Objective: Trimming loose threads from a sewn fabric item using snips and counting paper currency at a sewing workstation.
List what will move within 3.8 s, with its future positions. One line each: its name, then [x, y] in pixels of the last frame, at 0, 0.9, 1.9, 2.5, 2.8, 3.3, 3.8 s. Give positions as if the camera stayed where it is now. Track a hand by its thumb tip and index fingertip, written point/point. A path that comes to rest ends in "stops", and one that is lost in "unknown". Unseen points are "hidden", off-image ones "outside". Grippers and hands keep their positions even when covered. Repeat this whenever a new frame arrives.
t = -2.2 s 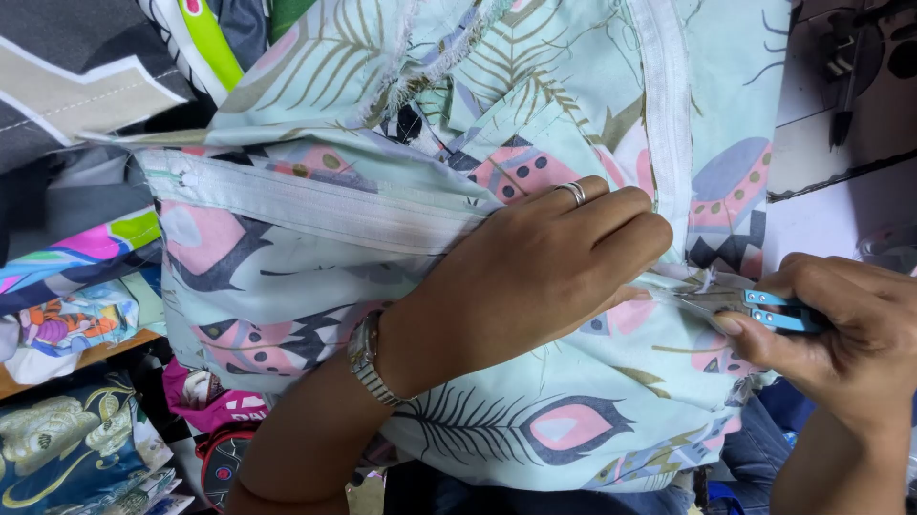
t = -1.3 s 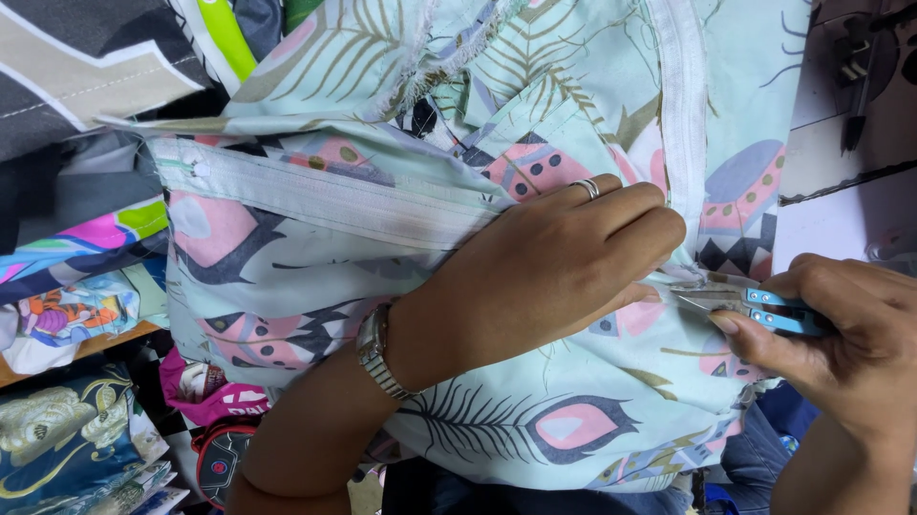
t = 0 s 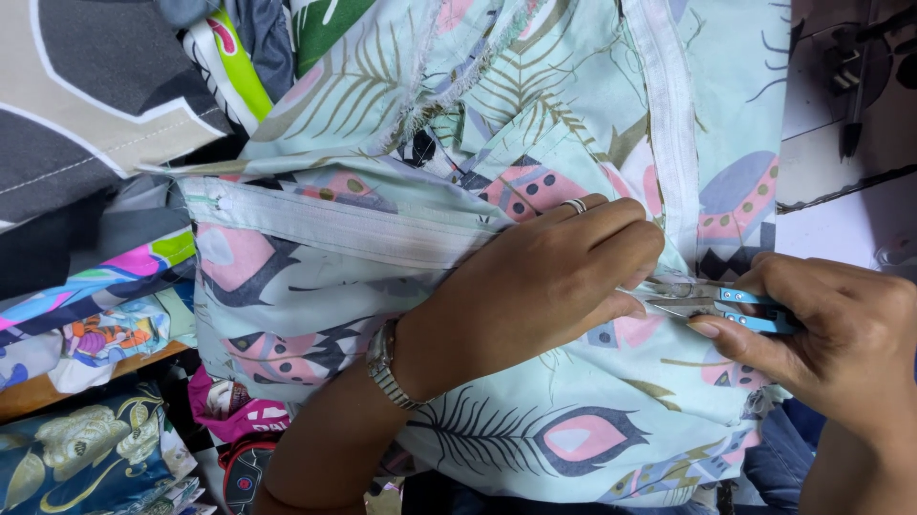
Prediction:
blue-handled thread snips: [716, 306] [713, 305] [717, 305] [723, 307] [715, 307] [786, 306] [805, 310]
mint feather-print fabric item with white zipper: [494, 332] [501, 334] [499, 335] [503, 336] [502, 339] [503, 337] [521, 336]
right hand: [698, 321]/[747, 308] [696, 316]/[745, 305] [698, 316]/[749, 315] [704, 313]/[750, 314] [696, 315]/[745, 314] [743, 350]/[792, 317] [747, 341]/[803, 309]

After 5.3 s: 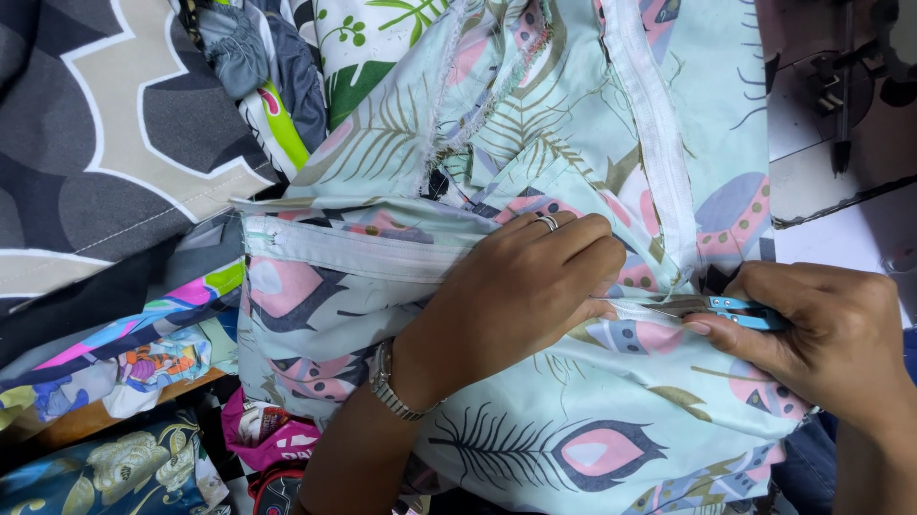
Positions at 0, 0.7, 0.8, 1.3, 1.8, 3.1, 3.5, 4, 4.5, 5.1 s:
blue-handled thread snips: [712, 310] [702, 311] [701, 310] [694, 307] [690, 309] [691, 309] [690, 310] [692, 306] [660, 302] [659, 301]
mint feather-print fabric item with white zipper: [524, 355] [526, 356] [525, 355] [540, 357] [563, 361] [581, 367] [579, 366] [575, 365] [558, 361] [556, 358]
left hand: [604, 314]/[589, 284] [605, 311]/[588, 287] [603, 313]/[590, 285] [615, 314]/[593, 291] [629, 316]/[602, 292] [645, 318]/[609, 299] [637, 317]/[612, 298] [612, 324]/[602, 286] [566, 305]/[560, 280] [552, 309]/[557, 266]
right hand: [693, 321]/[751, 322] [682, 324]/[745, 322] [680, 326]/[747, 325] [672, 322]/[750, 325] [670, 327]/[714, 305] [673, 328]/[714, 308] [673, 326]/[714, 315] [675, 328]/[716, 309] [646, 327]/[669, 294] [647, 327]/[675, 291]

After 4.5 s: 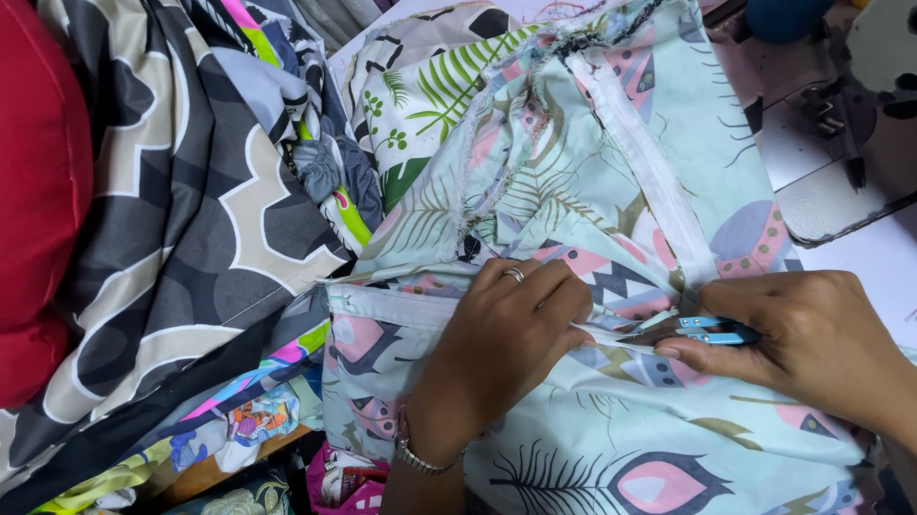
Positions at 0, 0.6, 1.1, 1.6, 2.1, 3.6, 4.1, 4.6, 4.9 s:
blue-handled thread snips: [683, 330] [682, 330] [684, 327] [669, 331] [670, 330] [908, 359] outside outside [777, 367]
mint feather-print fabric item with white zipper: [587, 392] [585, 390] [585, 390] [581, 391] [581, 390] [614, 397] [656, 426] [658, 387] [677, 419]
left hand: [588, 339]/[572, 316] [575, 344]/[565, 304] [577, 345]/[565, 304] [577, 346]/[563, 308] [575, 347]/[564, 310] [604, 353]/[592, 302] [555, 358]/[545, 341] [648, 356]/[636, 336] [632, 312]/[631, 337]
right hand: [671, 355]/[694, 322] [672, 355]/[698, 318] [673, 345]/[708, 324] [658, 354]/[674, 323] [661, 350]/[690, 326] [894, 375]/[911, 363] unknown

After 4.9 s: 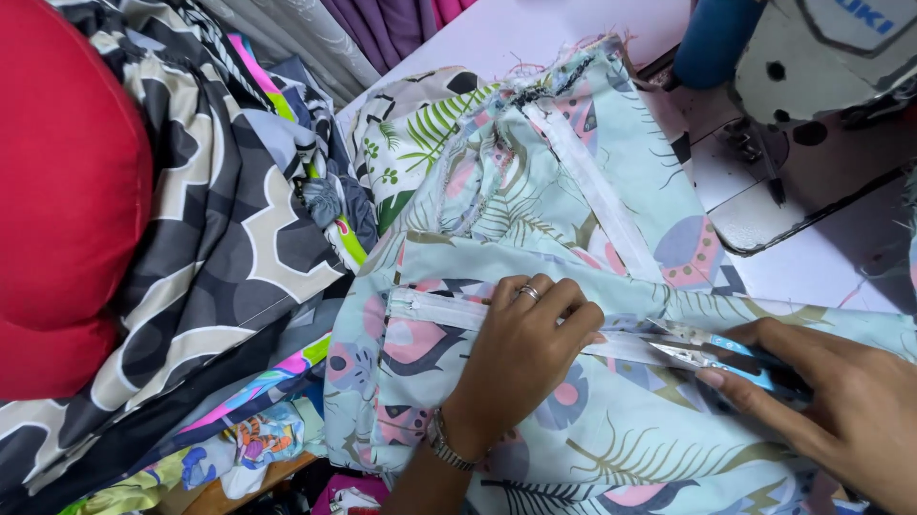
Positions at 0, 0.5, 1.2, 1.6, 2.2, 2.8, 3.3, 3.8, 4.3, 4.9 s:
blue-handled thread snips: [721, 356] [729, 341] [715, 352] [687, 343] [684, 344] [676, 344] [667, 342] [660, 337] [647, 339] [646, 341]
mint feather-print fabric item with white zipper: [623, 398] [598, 379] [608, 378] [600, 377] [598, 377] [596, 376] [595, 374] [594, 372] [587, 369] [585, 369]
left hand: [583, 308]/[581, 327] [601, 341]/[576, 321] [597, 325]/[585, 336] [597, 329]/[581, 333] [598, 335]/[584, 329] [604, 335]/[582, 328] [603, 336]/[583, 330] [572, 344]/[565, 292] [568, 341]/[554, 309] [569, 339]/[549, 310]
right hand: [718, 375]/[727, 351] [732, 362]/[740, 325] [708, 373]/[750, 361] [680, 361]/[712, 346] [679, 361]/[707, 342] [671, 363]/[691, 335] [660, 362]/[690, 339] [652, 359]/[685, 337] [640, 358]/[683, 345] [638, 360]/[680, 343]

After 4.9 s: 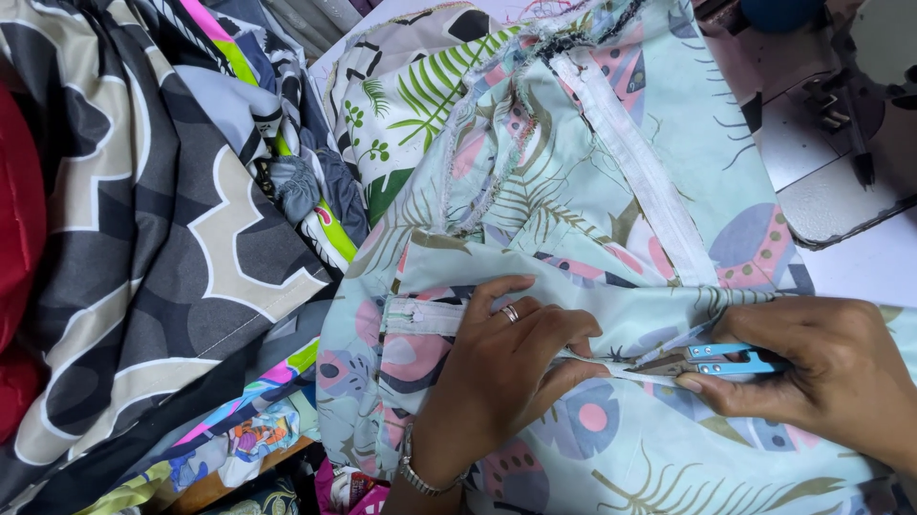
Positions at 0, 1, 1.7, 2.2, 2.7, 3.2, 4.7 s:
blue-handled thread snips: [695, 360] [698, 357] [694, 355] [697, 354] [679, 362] [682, 361] [665, 355]
right hand: [687, 385]/[737, 363] [689, 381]/[731, 359] [687, 384]/[718, 355] [687, 380]/[728, 357] [676, 392]/[714, 357] [676, 385]/[715, 357] [664, 379]/[711, 355]

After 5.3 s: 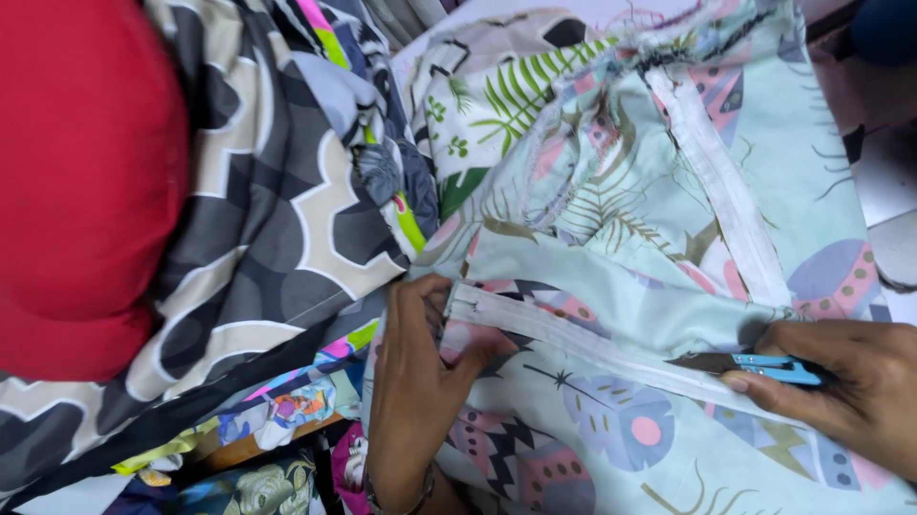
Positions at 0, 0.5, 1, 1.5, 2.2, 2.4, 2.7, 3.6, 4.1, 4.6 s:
blue-handled thread snips: [741, 366] [743, 367] [760, 387] [719, 367] [721, 366] [731, 381] [723, 387] stops
mint feather-print fabric item with white zipper: [671, 403] [674, 406] [689, 409] [684, 410] [689, 417] [695, 418] [701, 420] [698, 427] stops
left hand: [513, 339]/[451, 289] [519, 401]/[499, 295] [540, 354]/[540, 292] [527, 344]/[511, 323] [626, 340]/[618, 350] [625, 349]/[630, 361] [629, 364]/[640, 373] [631, 375]/[627, 380] [629, 378]/[626, 378] [626, 382]/[625, 382]
right hand: [736, 385]/[773, 383] [738, 384]/[772, 396] [764, 415]/[789, 374] [712, 404]/[743, 343] [717, 402]/[746, 349] [719, 412]/[759, 360] [712, 420]/[755, 372] [698, 418]/[735, 379] [701, 415]/[733, 387] [697, 420]/[726, 387]

